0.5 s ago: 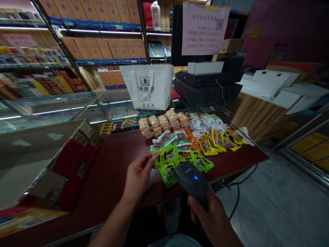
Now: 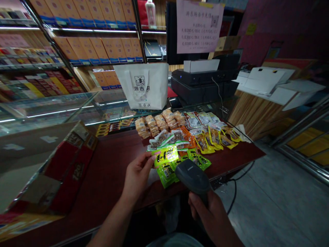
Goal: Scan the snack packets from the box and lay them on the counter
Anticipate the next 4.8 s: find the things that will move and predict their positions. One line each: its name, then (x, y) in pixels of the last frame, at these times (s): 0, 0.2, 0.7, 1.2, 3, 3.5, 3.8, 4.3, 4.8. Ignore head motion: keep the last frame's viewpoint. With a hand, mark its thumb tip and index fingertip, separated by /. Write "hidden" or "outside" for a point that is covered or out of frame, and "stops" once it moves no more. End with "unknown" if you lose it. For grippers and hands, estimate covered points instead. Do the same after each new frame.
black handheld barcode scanner: (193, 178) (202, 175) (221, 171) (215, 169) hidden hidden hidden (195, 154) (205, 155)
green snack packet: hidden hidden hidden hidden hidden (36, 121) (81, 123) (167, 165) (175, 167)
left hand: (157, 157)/(159, 156) (160, 154)/(161, 154) (179, 149)/(180, 152) (179, 154)/(181, 152) (76, 146)/(76, 150) (40, 130)/(41, 129) (78, 133)/(75, 136) (151, 169)/(158, 169) (162, 165)/(162, 168)
right hand: (188, 192)/(187, 193) (198, 186)/(197, 194) (217, 180)/(213, 189) (211, 176)/(208, 186) unknown

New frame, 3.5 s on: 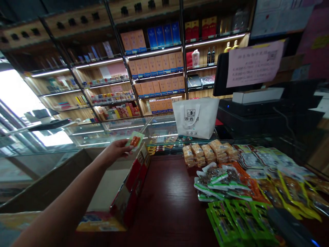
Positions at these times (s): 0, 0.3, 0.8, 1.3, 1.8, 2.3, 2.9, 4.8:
black handheld barcode scanner: hidden hidden (281, 211) (300, 219) (268, 223) (279, 222) (291, 220) hidden
green snack packet: (135, 141) (161, 147) (239, 213) (249, 220) (216, 183) (214, 182) (219, 194) hidden
left hand: (138, 148)/(135, 146) (161, 156)/(156, 156) (221, 211)/(230, 215) (236, 212)/(229, 213) (211, 186)/(205, 184) (208, 186)/(203, 183) (212, 191)/(208, 190) unknown

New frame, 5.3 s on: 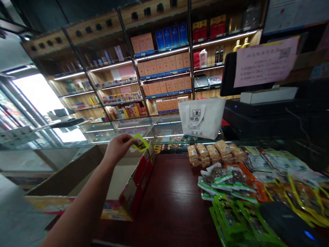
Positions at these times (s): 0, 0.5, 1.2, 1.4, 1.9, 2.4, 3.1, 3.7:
black handheld barcode scanner: hidden hidden (318, 235) outside outside (284, 239) (273, 236) outside
green snack packet: (140, 143) (211, 176) (262, 244) (262, 233) (259, 225) (225, 183) (227, 183) (245, 204)
left hand: (139, 142)/(135, 145) (203, 178)/(198, 179) outside/(251, 229) (255, 243)/(244, 237) (246, 227)/(235, 223) (221, 192)/(213, 188) (223, 192)/(214, 188) (242, 192)/(236, 188)

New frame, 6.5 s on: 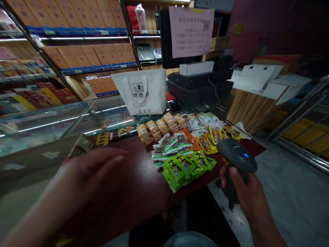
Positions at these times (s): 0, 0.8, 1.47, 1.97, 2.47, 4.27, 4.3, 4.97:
black handheld barcode scanner: (237, 160) (269, 170) (226, 185) (176, 167) (166, 168) (231, 168) (231, 167) (233, 171)
green snack packet: (174, 169) (183, 164) (154, 151) (138, 147) (141, 149) hidden hidden hidden
right hand: (227, 166)/(223, 171) (263, 177)/(251, 178) (222, 203)/(214, 207) (171, 184)/(173, 191) (162, 181)/(168, 189) (226, 180)/(223, 192) (226, 180)/(223, 191) (229, 183)/(223, 188)

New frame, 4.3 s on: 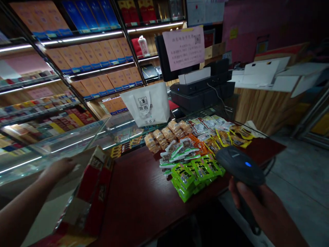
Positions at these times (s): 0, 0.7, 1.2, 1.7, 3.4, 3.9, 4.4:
black handheld barcode scanner: (241, 168) (244, 172) (241, 173) (216, 184) hidden hidden (234, 174)
green snack packet: hidden (181, 174) (180, 175) (164, 168) hidden (83, 186) hidden
right hand: (236, 182)/(235, 196) (240, 186)/(235, 193) (237, 186)/(234, 194) (219, 205)/(211, 211) unknown

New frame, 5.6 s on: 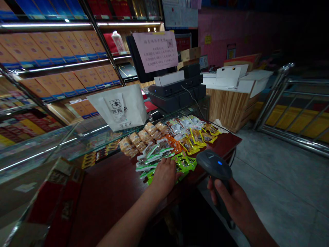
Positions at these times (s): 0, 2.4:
left hand: (180, 173)/(176, 168) outside

